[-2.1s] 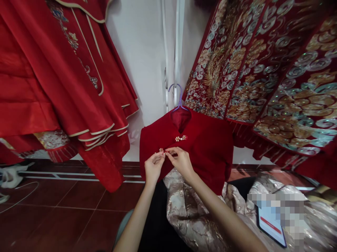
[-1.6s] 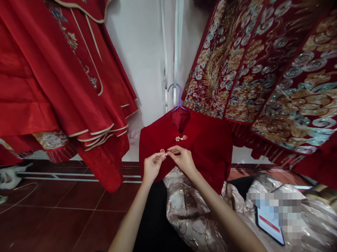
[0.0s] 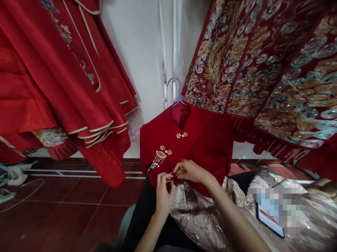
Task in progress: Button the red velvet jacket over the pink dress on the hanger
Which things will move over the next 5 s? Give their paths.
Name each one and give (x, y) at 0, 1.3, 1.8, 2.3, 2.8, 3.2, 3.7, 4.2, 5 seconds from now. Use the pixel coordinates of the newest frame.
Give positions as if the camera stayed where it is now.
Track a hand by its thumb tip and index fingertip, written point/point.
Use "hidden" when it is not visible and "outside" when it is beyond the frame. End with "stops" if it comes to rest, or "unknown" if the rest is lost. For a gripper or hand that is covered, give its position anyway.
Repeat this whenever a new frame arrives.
red velvet jacket: (188, 143) (188, 143) (188, 143) (188, 144) (188, 144) (189, 144) (190, 144) (192, 144) (206, 140)
left hand: (172, 182)/(174, 177) (176, 177)/(178, 176) (177, 175)/(177, 175) (178, 177)/(177, 175) (178, 176)/(176, 177) (167, 154)/(168, 153) (173, 147)/(175, 148) (186, 138)/(187, 137) (161, 132)/(160, 138)
right hand: (179, 178)/(174, 175) (180, 171)/(176, 171) (185, 165)/(182, 163) (184, 171)/(181, 169) (181, 173)/(179, 171) (189, 176)/(187, 173) (190, 179)/(188, 174) (201, 181)/(198, 175) (193, 129)/(202, 117)

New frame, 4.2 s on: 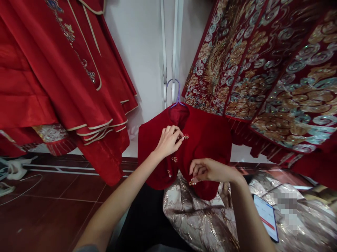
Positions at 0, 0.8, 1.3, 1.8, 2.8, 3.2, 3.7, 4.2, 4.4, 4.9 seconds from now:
red velvet jacket: (189, 145) (202, 141) (182, 122) (179, 123) (149, 165) stops
pink brocade dress: (193, 210) (193, 210) (193, 210) (193, 210) (191, 187) (191, 189) (196, 195) stops
left hand: (183, 139)/(184, 138) (159, 132)/(157, 138) (155, 125)/(154, 132) (150, 126)/(152, 126) (152, 125)/(151, 127) (141, 127)/(143, 132) (157, 128)/(162, 130) (155, 128)/(157, 132) (155, 128)/(157, 132) (157, 130)/(161, 135)
right hand: (195, 182)/(193, 176) (190, 130)/(200, 119) (202, 124)/(207, 115) (206, 119)/(212, 113) (211, 117)/(207, 114) (223, 118)/(224, 120) (233, 143)/(233, 142) (243, 143)/(241, 143) (243, 143)/(241, 141) (206, 120)/(205, 119)

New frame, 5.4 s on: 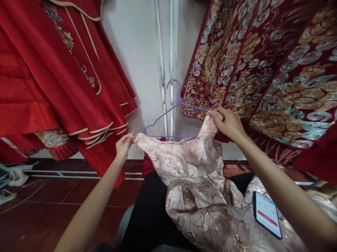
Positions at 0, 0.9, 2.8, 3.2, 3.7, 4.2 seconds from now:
red velvet jacket: (148, 165) (148, 165) (150, 165) (157, 156) (166, 146) (176, 133)
left hand: (133, 135)/(133, 134) (140, 135)/(142, 135) (159, 144)/(156, 143) unknown

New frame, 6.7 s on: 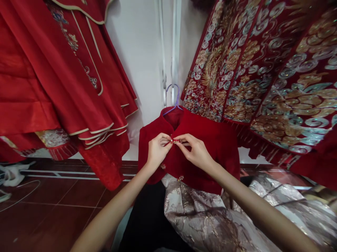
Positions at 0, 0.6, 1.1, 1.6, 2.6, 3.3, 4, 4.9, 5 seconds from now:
left hand: (173, 143)/(171, 141) (176, 144)/(176, 143) (178, 141)/(178, 142) (175, 138)/(178, 136) (161, 160)/(159, 155) (163, 157)/(162, 152) (163, 156)/(162, 152) (156, 180)/(158, 171) (158, 179)/(157, 171)
right hand: (179, 145)/(175, 142) (180, 141)/(177, 138) (179, 141)/(183, 136) (186, 146)/(189, 141) (175, 168)/(179, 162) (166, 156)/(166, 152) (166, 153)/(164, 152) (183, 177)/(180, 172) (182, 178)/(179, 173)

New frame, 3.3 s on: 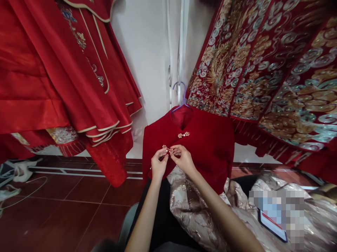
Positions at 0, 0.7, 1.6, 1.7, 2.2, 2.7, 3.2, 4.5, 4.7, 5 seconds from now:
left hand: (169, 154)/(167, 149) (168, 153)/(167, 149) (162, 176)/(163, 168) (163, 175)/(163, 168) (175, 176)/(173, 170) (175, 175)/(174, 172) (176, 174)/(175, 171) (176, 174)/(176, 174) stops
right hand: (172, 153)/(171, 149) (172, 150)/(170, 149) (188, 174)/(185, 168) (187, 175)/(184, 169) (188, 183)/(188, 176) (179, 172)/(175, 171) stops

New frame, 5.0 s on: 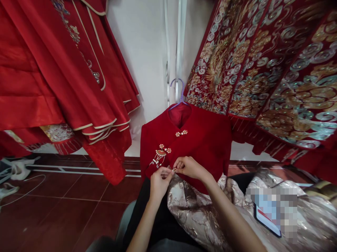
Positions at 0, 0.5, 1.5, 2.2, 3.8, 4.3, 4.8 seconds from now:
red velvet jacket: (187, 143) (187, 143) (189, 143) (190, 143) (183, 120) (183, 119) (183, 125)
left hand: (173, 173)/(172, 173) (174, 173)/(171, 171) (166, 149)/(167, 149) (176, 140)/(177, 142) (166, 118)/(166, 123) (160, 129)/(159, 131) (152, 127)/(152, 126)
right hand: (178, 171)/(174, 168) (177, 171)/(174, 169) (187, 177)/(186, 173) (193, 181)/(190, 176) (199, 124)/(212, 115) (203, 117)/(215, 111) (210, 124)/(218, 124)

